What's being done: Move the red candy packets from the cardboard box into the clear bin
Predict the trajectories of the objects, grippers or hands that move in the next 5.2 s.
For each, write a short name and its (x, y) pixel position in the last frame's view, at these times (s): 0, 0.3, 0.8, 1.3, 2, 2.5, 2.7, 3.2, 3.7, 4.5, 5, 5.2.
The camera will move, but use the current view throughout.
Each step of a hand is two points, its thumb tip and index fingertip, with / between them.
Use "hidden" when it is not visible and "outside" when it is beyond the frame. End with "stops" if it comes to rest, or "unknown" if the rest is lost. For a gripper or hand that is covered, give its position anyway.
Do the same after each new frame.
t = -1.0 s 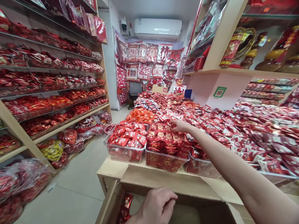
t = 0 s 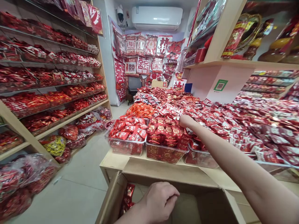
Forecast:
bunch of red candy packets: hidden hidden hidden hidden hidden hidden outside (177, 184) (179, 186) (172, 186) (171, 191) (173, 191)
left hand: (174, 198)/(181, 198) (176, 200)/(181, 200) outside (180, 192)/(182, 192) (174, 142)/(176, 134) (173, 142)/(177, 138) (177, 152)/(184, 147) (180, 179)/(179, 180) (173, 178)/(175, 180) (180, 188)/(176, 177) (182, 197)/(178, 183) (182, 197)/(179, 185)

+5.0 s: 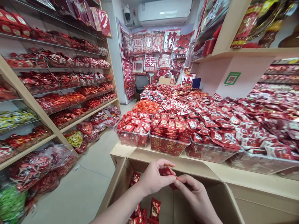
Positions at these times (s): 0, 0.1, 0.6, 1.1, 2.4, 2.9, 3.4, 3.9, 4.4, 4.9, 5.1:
bunch of red candy packets: (168, 174) (170, 174) (176, 167) (156, 118) hidden hidden hidden hidden hidden hidden hidden
bunch of red candy packets: hidden hidden hidden hidden hidden hidden (161, 197) (172, 174) (169, 165) (170, 171) (167, 168)
left hand: (177, 178)/(175, 168) (176, 178)/(175, 170) (177, 167)/(176, 161) (158, 117)/(156, 119) (173, 166)/(174, 166) (168, 201)/(171, 194) (167, 179)/(169, 175) (174, 176)/(177, 174) (167, 167)/(166, 154) (170, 169)/(167, 157) (168, 169)/(165, 159)
right hand: (177, 183)/(175, 187) (177, 182)/(175, 186) (182, 180)/(178, 171) (178, 182)/(175, 183) outside/(146, 217) unknown

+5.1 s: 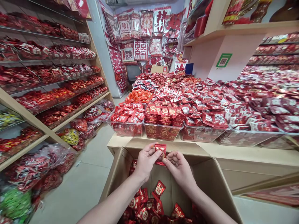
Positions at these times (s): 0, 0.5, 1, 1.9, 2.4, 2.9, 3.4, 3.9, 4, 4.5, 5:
bunch of red candy packets: (160, 152) (158, 106) (157, 109) (160, 109) (160, 109) (160, 109) (160, 109) hidden hidden hidden hidden
bunch of red candy packets: hidden hidden hidden hidden hidden (161, 183) (161, 163) (170, 140) (169, 141) (171, 146) (169, 148)
left hand: (162, 153)/(159, 145) (151, 106)/(152, 102) (153, 109)/(153, 108) (153, 128)/(156, 130) unknown
right hand: (164, 161)/(168, 161) (166, 108)/(168, 108) (161, 111)/(162, 111) (160, 133)/(159, 136) unknown

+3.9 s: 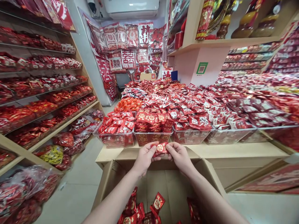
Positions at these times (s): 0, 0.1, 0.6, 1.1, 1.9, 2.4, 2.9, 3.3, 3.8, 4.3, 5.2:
bunch of red candy packets: (161, 149) (160, 150) (162, 155) (160, 157) (157, 160) (157, 159) (158, 160) (159, 162) (163, 155) (163, 156) (167, 116)
left hand: (157, 146)/(158, 143) (157, 147)/(157, 144) (158, 153)/(158, 150) (157, 153)/(161, 150) (155, 153)/(160, 146) (159, 159)/(159, 159) (160, 158)/(160, 158) (158, 155)/(158, 160) (157, 153)/(157, 155) (159, 154)/(157, 156) (153, 118)/(157, 114)
right hand: (167, 145)/(167, 149) (165, 148)/(166, 149) (170, 153)/(171, 152) unknown

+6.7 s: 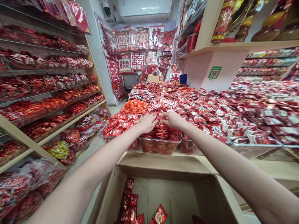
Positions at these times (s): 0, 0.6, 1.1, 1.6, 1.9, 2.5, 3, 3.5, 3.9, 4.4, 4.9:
bunch of red candy packets: (160, 117) (164, 123) (164, 123) (164, 123) hidden hidden hidden hidden hidden hidden hidden
bunch of red candy packets: hidden hidden hidden hidden (155, 219) (168, 173) (166, 167) (167, 171) (163, 172) (164, 175) (164, 174)
right hand: (163, 121)/(163, 120) (170, 223)/(162, 209) outside outside outside (173, 171)/(173, 173) (170, 186)/(165, 182) (173, 173)/(174, 174) (169, 182)/(170, 181) (169, 177)/(169, 179) (166, 180)/(169, 179)

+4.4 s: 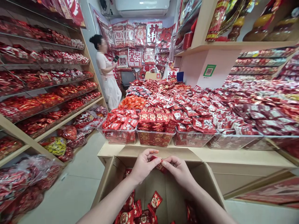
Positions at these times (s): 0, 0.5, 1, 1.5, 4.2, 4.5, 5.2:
bunch of red candy packets: (159, 164) (160, 162) (163, 157) (166, 155) (159, 117) stops
bunch of red candy packets: hidden hidden hidden hidden hidden (159, 178) (163, 159)
left hand: (160, 159)/(159, 153) (160, 157)/(159, 157) (161, 157)/(162, 158) (158, 156)/(164, 158) (162, 218)/(154, 211) (160, 184)/(159, 183) (162, 157)/(162, 157)
right hand: (163, 162)/(163, 165) (161, 165)/(163, 165) (167, 158)/(165, 158) (169, 156)/(170, 152) (158, 211)/(156, 215) (162, 175)/(162, 179) (168, 157)/(169, 160)

